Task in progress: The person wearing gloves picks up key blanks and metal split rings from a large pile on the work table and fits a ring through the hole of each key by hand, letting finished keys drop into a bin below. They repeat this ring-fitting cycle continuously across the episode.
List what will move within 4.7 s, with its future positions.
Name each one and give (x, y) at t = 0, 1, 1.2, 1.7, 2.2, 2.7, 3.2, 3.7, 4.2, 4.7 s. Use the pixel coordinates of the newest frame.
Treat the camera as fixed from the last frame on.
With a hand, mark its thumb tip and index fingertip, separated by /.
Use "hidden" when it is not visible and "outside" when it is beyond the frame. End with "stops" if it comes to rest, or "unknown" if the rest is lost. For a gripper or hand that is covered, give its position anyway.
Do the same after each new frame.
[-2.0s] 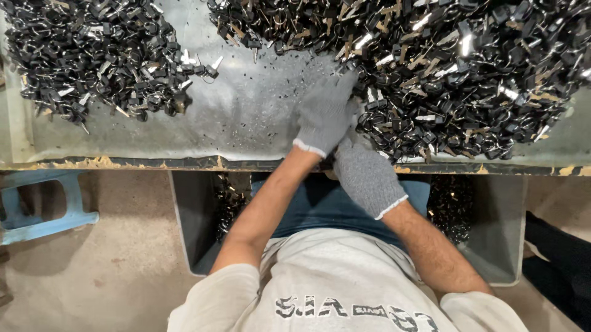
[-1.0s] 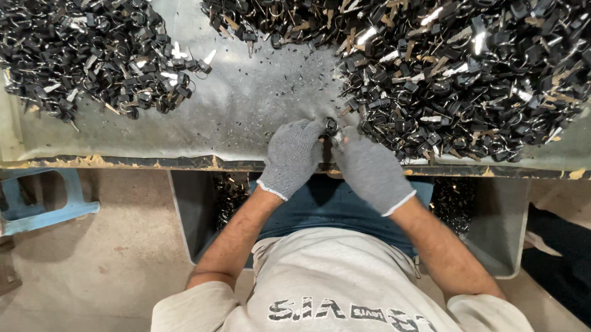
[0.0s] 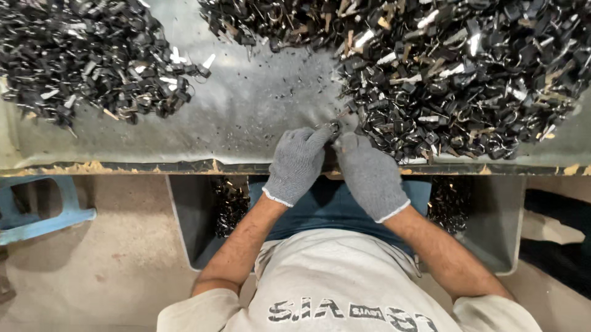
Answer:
small metal hand tool: hidden hidden hidden hidden hidden (320, 167) (342, 145) stops
left hand: (317, 148)/(326, 126) (324, 154)/(322, 150) (325, 154)/(322, 153) (325, 156)/(322, 155) (326, 156)/(322, 152) (335, 129)/(357, 113) (321, 146)/(318, 132) (319, 146)/(319, 128) (317, 152)/(326, 132) (320, 149)/(318, 138)
right hand: (342, 150)/(354, 142) (345, 161)/(351, 147) (337, 158)/(347, 147) (352, 161)/(357, 144) (345, 152)/(355, 143) (321, 178)/(332, 169) (338, 156)/(346, 142) (345, 164)/(351, 151) (334, 167)/(345, 145) (341, 162)/(348, 150)

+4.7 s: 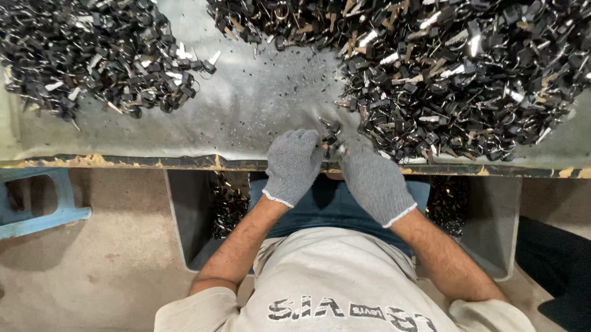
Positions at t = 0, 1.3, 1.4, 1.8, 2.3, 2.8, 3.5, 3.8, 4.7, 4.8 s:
black-headed keys on a ring: (331, 135) (145, 118) stops
black-headed keys on a ring: hidden (339, 132) (328, 125) (328, 121) (331, 119) (330, 116) (333, 130) (328, 130) (340, 124) (325, 123)
small metal hand tool: (340, 148) (350, 137) (343, 141) hidden hidden hidden (331, 143) (336, 133) (346, 133) (345, 139)
left hand: (321, 149)/(319, 138) (325, 141)/(330, 121) (317, 140)/(315, 121) (315, 142)/(318, 128) (318, 141)/(319, 127) (315, 141)/(321, 125) (321, 149)/(318, 144) (322, 146)/(314, 144) (327, 142)/(328, 117) (323, 141)/(323, 116)
right hand: (341, 161)/(348, 150) (347, 151)/(360, 148) (343, 153)/(351, 148) (339, 156)/(347, 136) (344, 141)/(350, 134) (333, 157)/(339, 143) (336, 154)/(344, 145) (337, 147)/(347, 140) (346, 150)/(358, 130) (344, 148)/(356, 139)

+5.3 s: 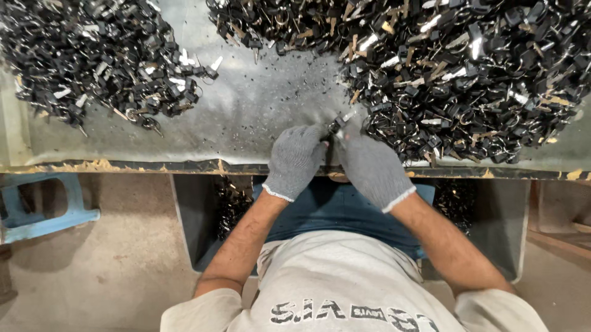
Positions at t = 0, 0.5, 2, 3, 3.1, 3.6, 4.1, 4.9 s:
black-headed keys on a ring: hidden hidden (341, 122) (336, 123) (337, 121) (332, 132) (326, 124) (335, 143)
small metal hand tool: (340, 135) hidden (338, 151) hidden hidden hidden (338, 138) (345, 149)
left hand: (321, 144)/(321, 127) (323, 147)/(322, 136) (341, 126)/(340, 115) (321, 143)/(325, 127) (323, 142)/(324, 131) (321, 147)/(322, 135) (322, 145)/(328, 128) (326, 149)/(320, 145)
right hand: (343, 151)/(353, 145) (350, 150)/(356, 135) (330, 172)/(347, 144) (345, 159)/(352, 125) (344, 157)/(346, 135) (344, 148)/(349, 141) (340, 153)/(350, 141) (347, 166)/(348, 147)

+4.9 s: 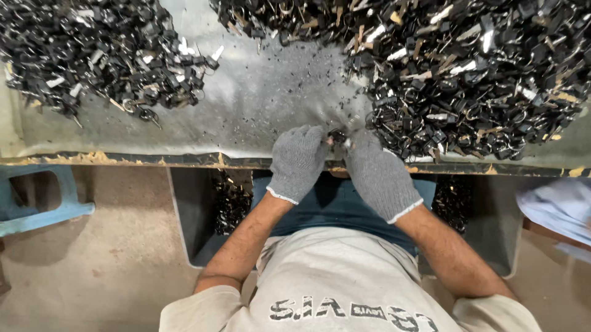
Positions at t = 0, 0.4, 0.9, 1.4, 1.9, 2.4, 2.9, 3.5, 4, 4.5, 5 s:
black-headed keys on a ring: (336, 137) (337, 132) (329, 123) (340, 123) (333, 123) (330, 124) (331, 120) (337, 135) (336, 134) (199, 97) (199, 97)
black-headed keys on a ring: hidden hidden hidden hidden hidden hidden hidden hidden hidden (356, 73) (334, 122)
small metal hand tool: (346, 144) (345, 140) (322, 161) (348, 138) (342, 135) (335, 133) (344, 129) hidden hidden (338, 141) (341, 138)
left hand: (327, 143)/(321, 139) (328, 148)/(324, 143) (315, 122)/(323, 104) (322, 134)/(336, 113) (320, 142)/(321, 129) (321, 144)/(322, 127) (321, 144)/(320, 129) (322, 152)/(319, 149) (325, 147)/(319, 145) (345, 82)/(353, 57) (322, 138)/(321, 113)
right hand: (348, 161)/(349, 142) (341, 152)/(347, 138) (326, 174)/(331, 161) (348, 157)/(352, 146) (346, 155)/(351, 128) (342, 150)/(349, 141) (341, 142)/(345, 121) (347, 160)/(351, 153) (343, 147)/(348, 136) (342, 157)/(349, 127) (343, 152)/(350, 141)

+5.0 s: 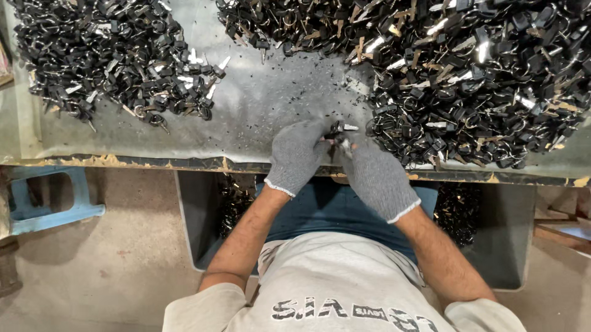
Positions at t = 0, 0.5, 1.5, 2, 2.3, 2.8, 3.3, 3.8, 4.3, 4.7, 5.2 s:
black-headed keys on a ring: (337, 129) (340, 128) (341, 127) (342, 128) (338, 137) (337, 140) (344, 136) (338, 134) (339, 143) (337, 141) hidden
small metal hand tool: (344, 145) hidden hidden (346, 141) (344, 150) (342, 151) (363, 148) (344, 142) (341, 143) (339, 145) (336, 146)
left hand: (326, 144)/(325, 120) (328, 144)/(332, 129) (326, 148)/(333, 131) (326, 151)/(325, 129) (327, 150)/(325, 132) (323, 156)/(324, 134) (327, 144)/(325, 115) (328, 153)/(330, 139) (326, 153)/(330, 136) (326, 157)/(330, 139) (371, 97)/(380, 84)
right hand: (346, 158)/(353, 148) (340, 167)/(357, 141) (353, 162)/(358, 129) (345, 155)/(348, 151) (354, 164)/(362, 123) (333, 163)/(341, 155) (358, 159)/(374, 155) (346, 158)/(354, 143) (347, 169)/(350, 154) (348, 156)/(361, 129) (337, 159)/(347, 141)

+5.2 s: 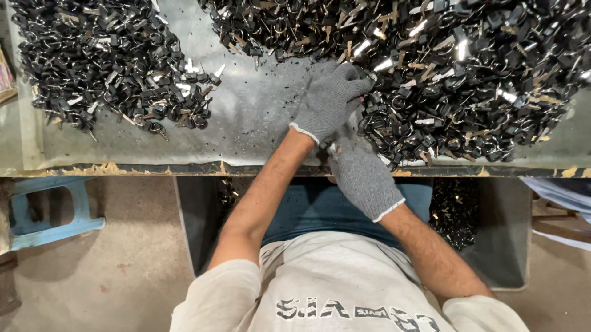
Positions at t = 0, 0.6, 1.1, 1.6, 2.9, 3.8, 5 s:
black-headed keys on a ring: (367, 86) (334, 135) (331, 135) (332, 136) (335, 132) (336, 137) (342, 129)
small metal hand tool: (331, 148) (344, 147) (337, 145) (336, 146) hidden (340, 158) hidden
left hand: (363, 99)/(370, 86) (320, 144)/(315, 129) (322, 146)/(320, 132) (322, 148)/(321, 136) (323, 147)/(329, 130) (319, 148)/(325, 122) (321, 149)/(327, 133)

